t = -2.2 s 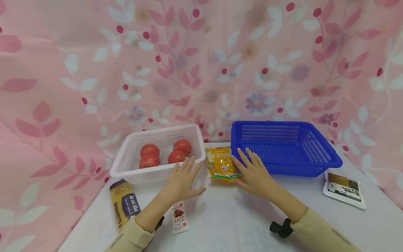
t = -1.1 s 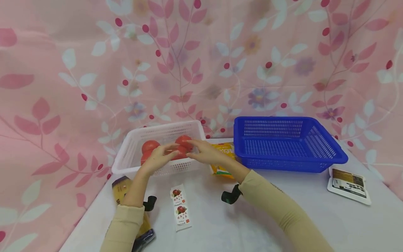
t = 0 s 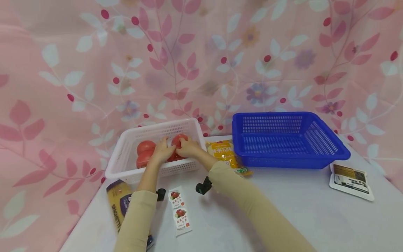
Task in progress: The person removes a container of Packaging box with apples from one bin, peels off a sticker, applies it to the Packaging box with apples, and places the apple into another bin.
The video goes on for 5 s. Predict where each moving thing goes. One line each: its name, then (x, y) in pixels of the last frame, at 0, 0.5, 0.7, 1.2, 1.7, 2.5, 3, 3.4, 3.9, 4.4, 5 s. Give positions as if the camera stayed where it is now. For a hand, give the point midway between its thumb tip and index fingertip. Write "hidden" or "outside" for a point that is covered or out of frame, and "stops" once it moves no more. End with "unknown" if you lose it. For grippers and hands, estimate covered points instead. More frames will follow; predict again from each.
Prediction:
clear plastic box of apples: (178, 147) (177, 147) (177, 147) (178, 147) (178, 147) (177, 142) (179, 137) (185, 135) (200, 140) (217, 156) (229, 186)
left hand: (170, 141) (169, 143) (170, 144) (172, 142) (172, 141) (171, 135) (172, 130) (179, 129) (195, 137) (210, 157) (221, 191)
right hand: (177, 144) (174, 143) (175, 143) (175, 143) (174, 142) (175, 135) (176, 130) (184, 129) (201, 133) (218, 150) (237, 182)

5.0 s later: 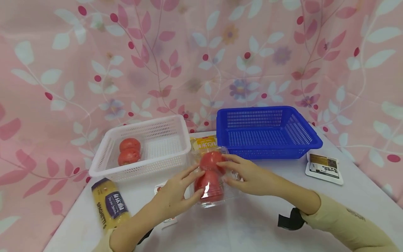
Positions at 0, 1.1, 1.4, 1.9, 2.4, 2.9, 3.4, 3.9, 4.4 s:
clear plastic box of apples: (211, 177) (215, 197) stops
apple label sticker: (159, 190) (159, 190) (159, 190) (159, 190) (159, 190) (159, 190) (161, 192) (163, 194) (165, 196)
left hand: (204, 183) (209, 204) (210, 204) (210, 204) (196, 197) (169, 190) (168, 199) (171, 201) (166, 197)
right hand: (219, 174) (222, 196) (223, 197) (224, 197) (224, 197) (226, 189) (226, 189) (224, 192) (224, 194)

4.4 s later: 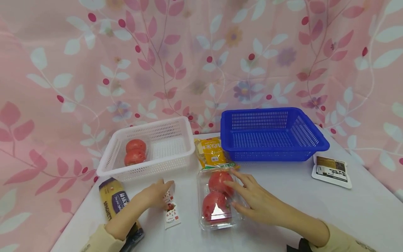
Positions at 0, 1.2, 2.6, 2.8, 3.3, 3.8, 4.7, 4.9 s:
white sticker backing strip: (171, 206) (147, 196) (196, 204) (202, 206) (194, 207) (195, 201) (187, 196) (182, 194)
apple label sticker: (168, 196) (168, 183) (203, 194) (205, 196) (202, 202) (198, 201) (204, 215) (212, 202)
left hand: (170, 197) (167, 178) (199, 177) (200, 178) (198, 189) (188, 184) (176, 183) (170, 182)
right hand: (227, 195) (190, 193) (204, 184) (206, 188) (208, 195) (210, 202) (214, 210) (216, 193)

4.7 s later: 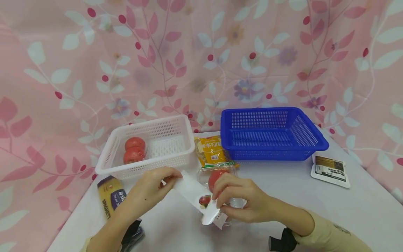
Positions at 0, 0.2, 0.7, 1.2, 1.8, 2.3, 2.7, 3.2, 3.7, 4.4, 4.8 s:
white sticker backing strip: (198, 196) (188, 194) (175, 201) (176, 201) (173, 193) stops
apple label sticker: (212, 215) (218, 202) (219, 184) (219, 185) (218, 186) (220, 187) (220, 187) (219, 186) (216, 186) (217, 187) (221, 187)
left hand: (178, 181) (171, 181) (165, 185) (174, 185) (202, 196) (215, 201) (216, 202) (216, 210) (216, 214) stops
right hand: (218, 209) (219, 193) (223, 179) (223, 182) (221, 182) (222, 184) (222, 184) (220, 180) (214, 190) (214, 189) (218, 187)

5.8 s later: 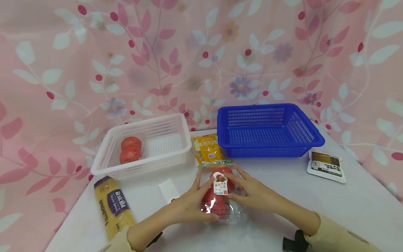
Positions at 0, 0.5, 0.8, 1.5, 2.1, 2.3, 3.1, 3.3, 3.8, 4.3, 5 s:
clear plastic box of apples: (219, 195) (224, 192) (229, 190) (248, 170) (264, 133) (270, 127) (274, 126) (273, 127) (273, 130) stops
apple label sticker: (220, 184) (226, 183) (231, 182) (251, 159) (268, 124) (273, 115) (276, 117) (275, 119) (275, 126) stops
left hand: (215, 197) (223, 197) (228, 197) (250, 180) (267, 141) (270, 130) (277, 126) (277, 128) (275, 135) (274, 135) (266, 134)
right hand: (224, 186) (231, 187) (234, 189) (253, 169) (272, 131) (277, 121) (277, 120) (276, 123) (275, 128) (275, 128) (271, 127)

